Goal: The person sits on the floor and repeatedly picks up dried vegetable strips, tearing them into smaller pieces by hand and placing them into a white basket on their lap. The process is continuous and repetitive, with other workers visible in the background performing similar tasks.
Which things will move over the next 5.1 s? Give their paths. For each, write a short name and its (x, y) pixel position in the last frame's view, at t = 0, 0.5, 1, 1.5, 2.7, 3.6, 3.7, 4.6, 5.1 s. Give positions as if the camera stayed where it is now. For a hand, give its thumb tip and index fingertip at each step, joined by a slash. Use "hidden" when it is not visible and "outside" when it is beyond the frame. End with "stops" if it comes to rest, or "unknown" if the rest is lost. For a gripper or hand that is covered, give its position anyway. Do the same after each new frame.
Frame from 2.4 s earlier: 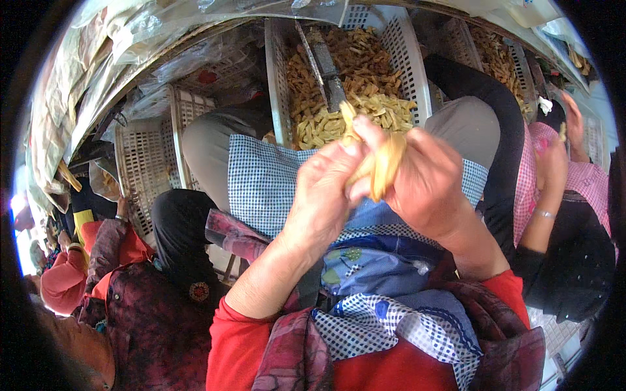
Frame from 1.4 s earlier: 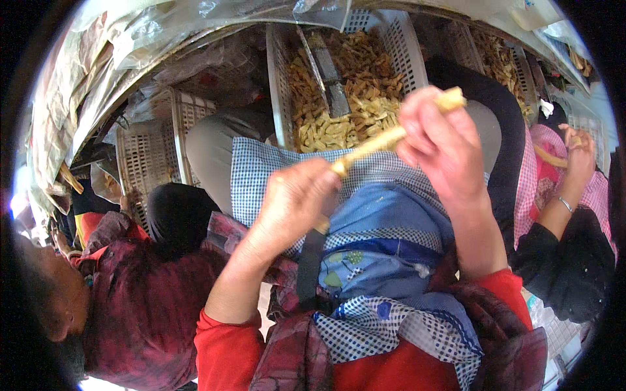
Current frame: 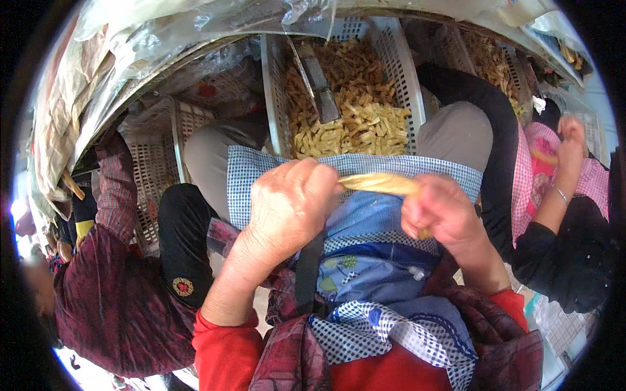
yellow dried strip: (381, 183) (374, 198) (365, 217) (368, 209) (376, 233) (325, 177) (330, 183) (362, 233) (368, 219)
left hand: (343, 190)/(328, 189) (351, 243)/(360, 220) (350, 240)/(357, 231) (344, 219)/(346, 199) (348, 230)/(347, 221) (325, 185)/(327, 175) (336, 197)/(337, 190) (367, 245)/(354, 239) (362, 258)/(346, 266)
right hand: (418, 196)/(390, 194) (366, 218)/(353, 208) (364, 249)/(369, 248) (367, 223)/(365, 207) (385, 245)/(396, 242) (361, 184)/(344, 147) (341, 205)/(314, 177) (361, 242)/(369, 231) (369, 253)/(377, 247)

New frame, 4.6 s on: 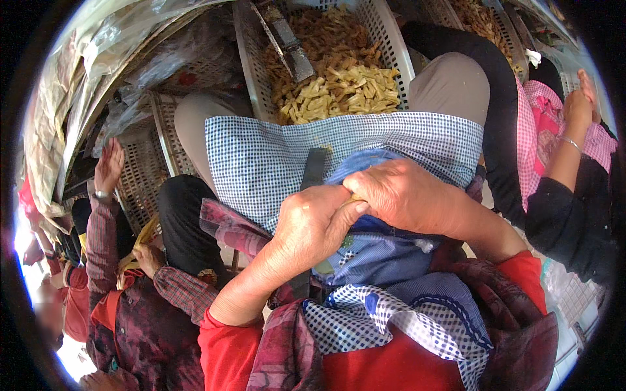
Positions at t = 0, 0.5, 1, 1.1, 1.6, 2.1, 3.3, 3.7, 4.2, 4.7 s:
yellow dried strip: (356, 198) (361, 182) (365, 165) (366, 168) hidden hidden (381, 154) (434, 370) hidden hidden
left hand: (363, 211)/(349, 206) (359, 226)/(343, 237) (351, 146)/(356, 138) (352, 148)/(357, 145) (361, 184)/(347, 180) (366, 221)/(353, 223) (330, 129)/(344, 137) (252, 154)/(251, 152) (252, 141)/(247, 142) (253, 144)/(249, 143)
right hand: (356, 208)/(363, 194) (366, 221)/(375, 213) (369, 139)/(339, 158) (367, 147)/(339, 165) (360, 184)/(364, 175) (376, 208)/(385, 201) (396, 129)/(369, 139) outside unknown

